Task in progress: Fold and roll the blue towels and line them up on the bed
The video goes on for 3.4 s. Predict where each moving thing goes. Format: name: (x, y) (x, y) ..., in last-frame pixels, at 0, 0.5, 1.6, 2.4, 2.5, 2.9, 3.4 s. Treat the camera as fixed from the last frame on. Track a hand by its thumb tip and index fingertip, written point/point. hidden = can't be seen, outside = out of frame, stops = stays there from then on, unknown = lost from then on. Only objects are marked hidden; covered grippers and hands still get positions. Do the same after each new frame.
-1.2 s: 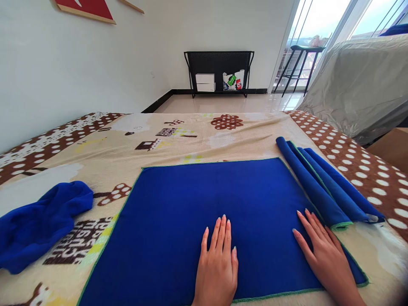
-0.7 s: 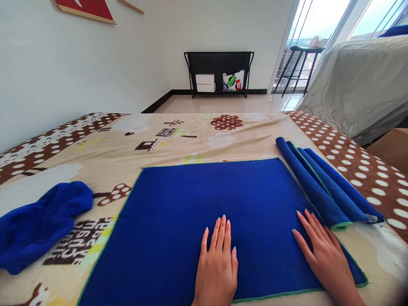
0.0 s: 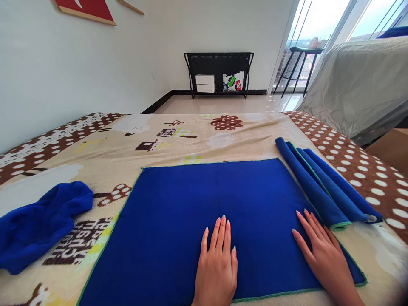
left hand: (231, 248)/(234, 222) (232, 248)/(234, 223) (184, 251)/(185, 226) (207, 238)/(205, 216) (238, 233)/(240, 210) (176, 235)/(170, 213) (216, 190)/(215, 177)

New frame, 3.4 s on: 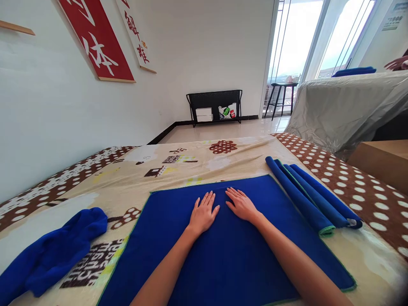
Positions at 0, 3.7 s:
blue towel with green trim: (220, 236) (253, 241)
left hand: (216, 207)/(214, 195) (166, 156)/(166, 159)
right hand: (228, 202)/(226, 192) (378, 232)/(365, 219)

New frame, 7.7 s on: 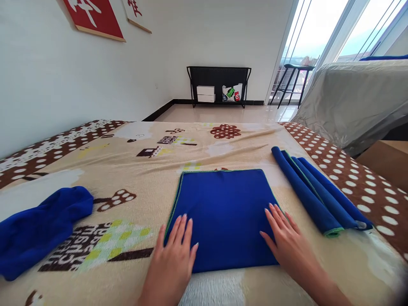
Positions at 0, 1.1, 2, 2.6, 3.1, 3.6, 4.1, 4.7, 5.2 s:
left hand: (197, 242)/(199, 218) (196, 181)/(185, 174) (195, 181)/(186, 174) (196, 181)/(187, 174) (196, 181)/(186, 174) (196, 181)/(186, 174) (196, 181)/(186, 174) (217, 196)/(219, 180) (227, 205)/(229, 190)
right hand: (259, 232)/(259, 209) (249, 178)/(255, 170) (249, 178)/(255, 170) unknown

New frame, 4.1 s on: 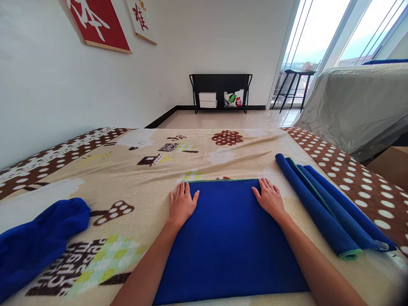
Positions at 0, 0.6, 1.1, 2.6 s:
left hand: (197, 192)/(187, 183) (219, 209)/(221, 191) (230, 219)/(232, 202) (152, 289)/(152, 290)
right hand: (254, 188)/(259, 179) (239, 201)/(237, 187) (231, 210)/(228, 196) (304, 267)/(302, 266)

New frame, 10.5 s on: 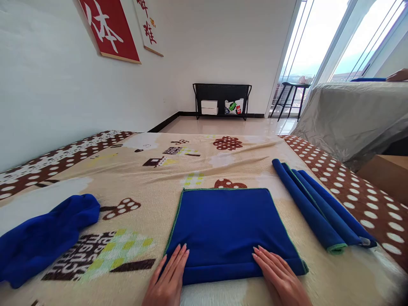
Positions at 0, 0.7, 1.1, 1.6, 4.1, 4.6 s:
left hand: (178, 272)/(192, 251) (201, 273)/(201, 246) (178, 271)/(185, 249) (231, 272)/(230, 246) unknown
right hand: (273, 273)/(252, 255) (261, 268)/(259, 242) (275, 268)/(275, 243) (240, 274)/(235, 247) (302, 272)/(293, 256) (301, 271)/(293, 255)

